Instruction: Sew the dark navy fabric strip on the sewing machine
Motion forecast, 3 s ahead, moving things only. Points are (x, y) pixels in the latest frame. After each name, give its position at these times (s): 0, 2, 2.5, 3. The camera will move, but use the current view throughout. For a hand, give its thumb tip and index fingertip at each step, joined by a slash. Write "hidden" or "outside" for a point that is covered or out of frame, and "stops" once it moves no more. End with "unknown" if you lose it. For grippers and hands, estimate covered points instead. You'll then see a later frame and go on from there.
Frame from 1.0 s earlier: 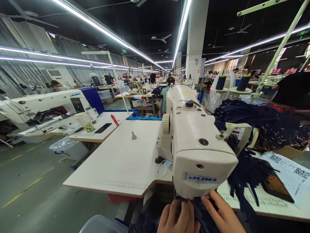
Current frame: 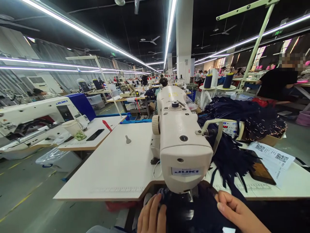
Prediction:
dark navy fabric piece: (190, 212) (192, 223) (192, 224) (194, 221)
left hand: (158, 214)/(165, 207) (181, 211)/(186, 203) unknown
right hand: (217, 201)/(231, 213) (190, 191)/(181, 191) (190, 190)/(184, 196) (190, 191)/(185, 197)

